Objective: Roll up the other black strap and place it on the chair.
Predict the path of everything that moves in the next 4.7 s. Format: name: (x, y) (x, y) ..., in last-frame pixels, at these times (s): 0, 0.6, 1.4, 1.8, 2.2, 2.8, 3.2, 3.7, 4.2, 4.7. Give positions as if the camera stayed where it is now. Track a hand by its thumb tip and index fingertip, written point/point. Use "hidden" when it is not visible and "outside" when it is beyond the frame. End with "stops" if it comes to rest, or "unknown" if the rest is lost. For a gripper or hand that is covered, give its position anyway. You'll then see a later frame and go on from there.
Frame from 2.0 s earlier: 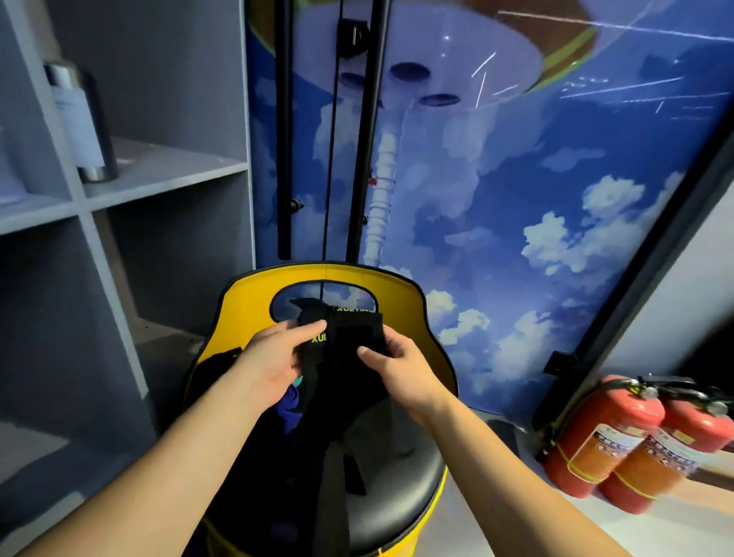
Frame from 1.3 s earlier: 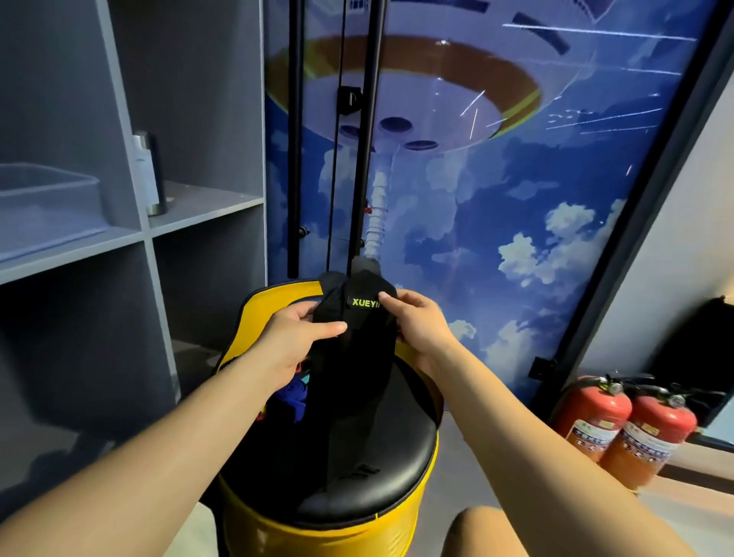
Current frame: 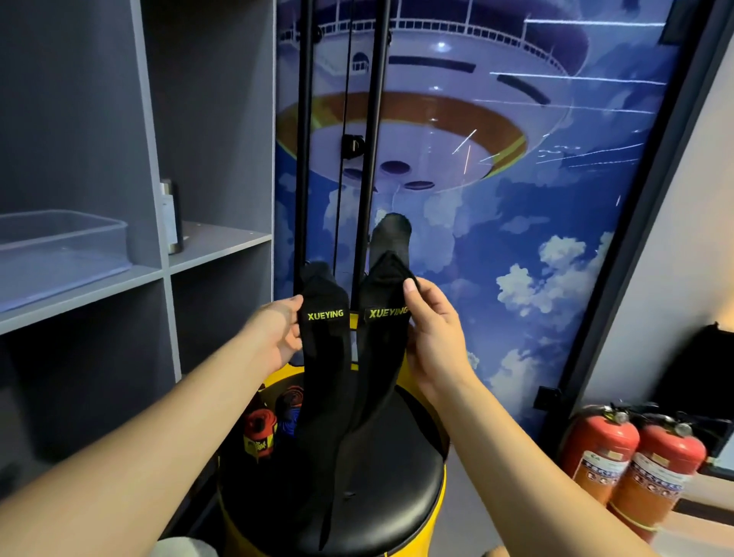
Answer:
black XUEYING wrist straps: (353, 373) (353, 373) (352, 381) (350, 383) (353, 384) (349, 383) (362, 384) (363, 394) (357, 440) (360, 445)
left hand: (301, 301)/(310, 300) (321, 308)/(342, 303) (335, 316)/(341, 309) (337, 316)/(348, 310) (336, 313)/(343, 310) (338, 301)/(341, 298) (345, 308)/(351, 304) (347, 314)/(350, 326) (349, 365)/(350, 375) (345, 376)/(338, 377)
right hand: (401, 288)/(390, 284) (367, 302)/(359, 304) (368, 309)/(358, 310) (369, 313)/(364, 313) (373, 308)/(381, 313) (360, 302)/(351, 307) (370, 303)/(362, 308) (382, 313)/(375, 327) (372, 366)/(369, 376) (363, 373)/(365, 379)

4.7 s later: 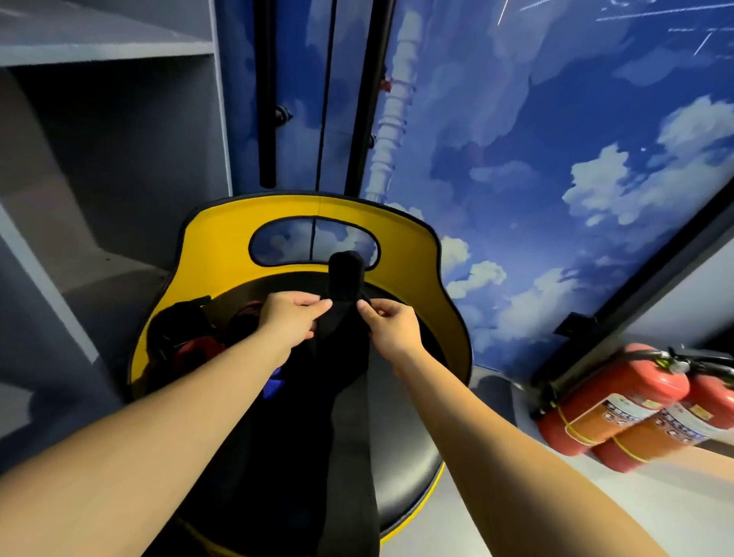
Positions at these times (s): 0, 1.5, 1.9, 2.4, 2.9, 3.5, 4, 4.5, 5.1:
black XUEYING wrist straps: (347, 402) (331, 404) (327, 402) (331, 394) (334, 389) (332, 378) stops
left hand: (331, 301)/(321, 298) (303, 393)/(307, 395) (302, 468)/(304, 473) (318, 484)/(318, 471) (327, 483)/(326, 479) (318, 467)/(324, 465) (322, 498)/(320, 483) (320, 456)/(315, 460) (315, 459)/(318, 441)
right hand: (359, 299)/(361, 308) (360, 405)/(355, 388) (361, 483)/(354, 465) (357, 502)/(353, 469) (352, 481)/(350, 480) (353, 462)/(353, 458) (354, 474)/(350, 461) (353, 454)/(357, 455) (354, 465)/(350, 447)

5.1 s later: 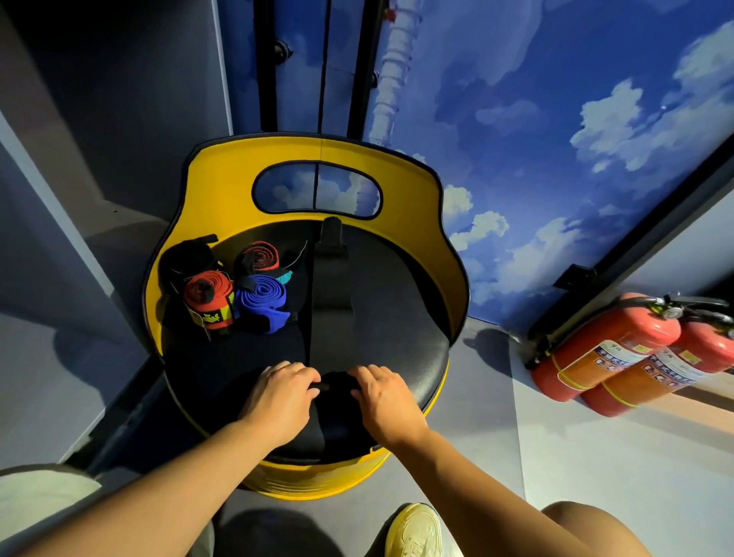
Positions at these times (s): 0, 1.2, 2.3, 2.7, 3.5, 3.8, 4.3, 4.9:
left hand: (319, 381)/(321, 367) (315, 385)/(314, 372) (310, 382)/(311, 364) (310, 356)/(308, 356) (315, 362)/(308, 355) (320, 352)/(316, 347) (315, 349)/(314, 338) (316, 341)/(308, 345)
right hand: (354, 387)/(351, 373) (347, 388)/(347, 372) (350, 390)/(350, 369) (351, 362)/(357, 359) (344, 372)/(354, 363) (346, 367)/(354, 349) (350, 352)/(359, 342) (347, 342)/(354, 349)

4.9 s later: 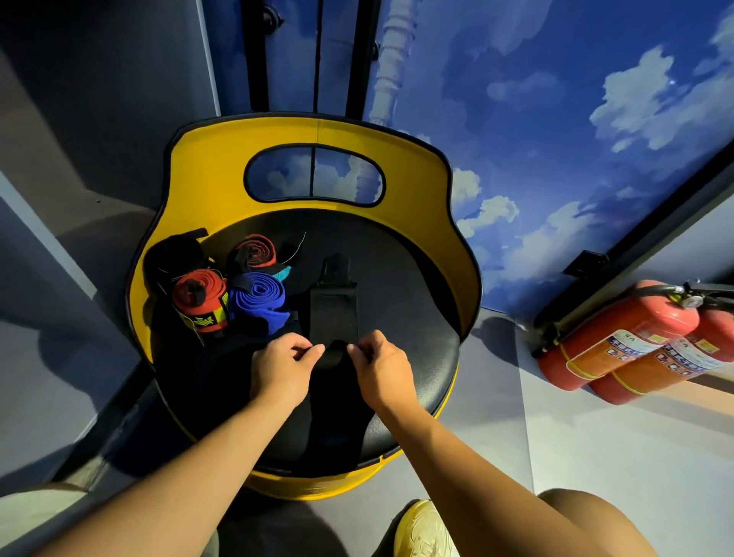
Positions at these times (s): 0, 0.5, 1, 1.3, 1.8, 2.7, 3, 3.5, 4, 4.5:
black XUEYING wrist straps: (334, 324) (332, 326) (331, 337) (330, 328) (329, 340) (327, 335) (329, 344) (331, 348) (345, 290) (351, 285)
left hand: (319, 343)/(311, 348) (312, 354)/(305, 341) (309, 352)/(304, 368) (314, 332)/(308, 341) (313, 361)/(306, 352) (309, 332)/(305, 332) (317, 363)/(300, 347) (321, 342)/(310, 340) (323, 301)/(315, 272) (335, 298)/(329, 258)
right hand: (352, 344)/(361, 351) (350, 360)/(353, 348) (346, 365)/(357, 352) (346, 344)/(358, 339) (354, 374)/(357, 349) (347, 331)/(354, 344) (347, 362)/(353, 354) (342, 339)/(351, 350) (365, 304)/(377, 281) (380, 276)/(383, 264)

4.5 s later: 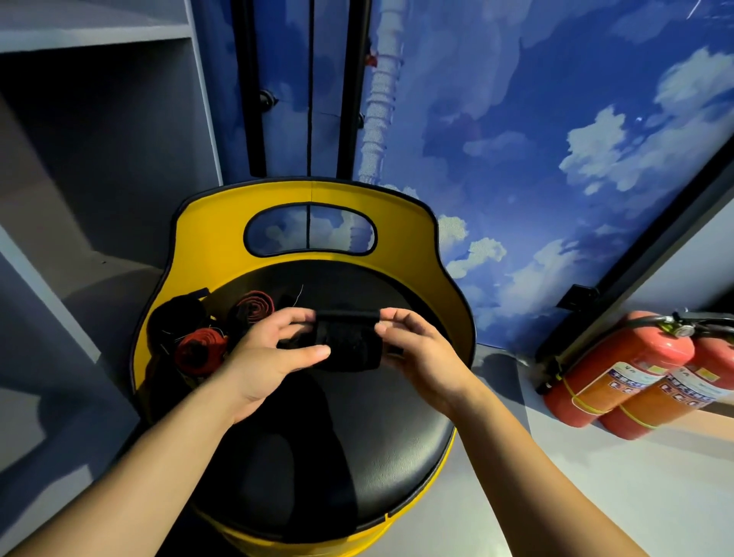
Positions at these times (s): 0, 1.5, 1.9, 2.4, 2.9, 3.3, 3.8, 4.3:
black XUEYING wrist straps: (346, 340) (353, 372) (348, 376) (312, 342) (313, 317) (324, 325) (334, 320) (351, 332)
left hand: (331, 354)/(324, 315) (333, 396)/(335, 359) (328, 394)/(325, 362) (306, 342)/(290, 325) (291, 331)/(288, 317) (306, 338)/(318, 341) (311, 340)/(309, 321) (323, 356)/(335, 314)
right hand: (373, 330)/(375, 317) (398, 302)/(402, 304) (390, 297)/(393, 300) (364, 308)/(367, 321) (344, 344)/(361, 333) (344, 334)/(361, 333) (368, 331)/(357, 337) (348, 332)/(340, 322)

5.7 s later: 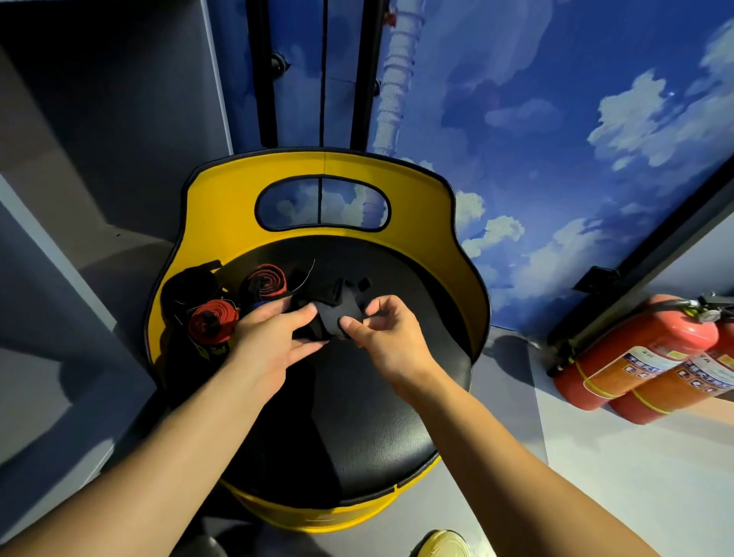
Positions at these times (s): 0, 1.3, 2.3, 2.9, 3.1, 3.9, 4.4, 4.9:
black XUEYING wrist straps: (335, 310) (343, 315) (354, 361) (356, 359) (356, 361) (345, 316) (320, 300) (314, 305)
left hand: (315, 310)/(312, 296) (335, 316)/(342, 308) (339, 385)/(329, 358) (335, 379)/(328, 352) (335, 376)/(325, 354) (329, 328)/(319, 306) (307, 318)/(295, 296) (304, 328)/(291, 298)
right hand: (342, 321)/(366, 315) (347, 323)/(352, 306) (353, 388)/(364, 359) (352, 389)/(367, 350) (350, 389)/(366, 358) (341, 342)/(356, 309) (317, 321)/(325, 293) (316, 320)/(324, 294)

